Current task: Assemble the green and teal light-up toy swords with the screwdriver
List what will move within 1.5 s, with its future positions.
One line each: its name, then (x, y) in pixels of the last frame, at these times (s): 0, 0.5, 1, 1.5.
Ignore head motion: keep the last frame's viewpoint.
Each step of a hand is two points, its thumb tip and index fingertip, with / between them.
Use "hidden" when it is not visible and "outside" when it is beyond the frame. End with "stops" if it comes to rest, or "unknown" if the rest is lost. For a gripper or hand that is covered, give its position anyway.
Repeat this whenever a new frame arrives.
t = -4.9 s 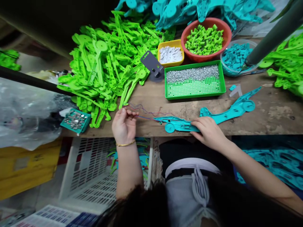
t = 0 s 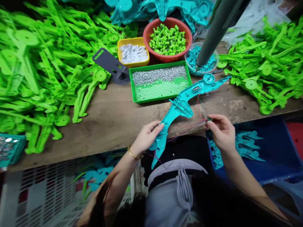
teal toy shell with wires: (180, 106) (186, 114) (178, 109) (177, 109)
left hand: (165, 125)/(166, 128) (167, 129)/(167, 132) (156, 117)/(156, 113) (187, 131)/(188, 125)
right hand: (207, 123)/(208, 118) (237, 111)/(233, 110) (213, 119)/(211, 119) (190, 128)/(192, 123)

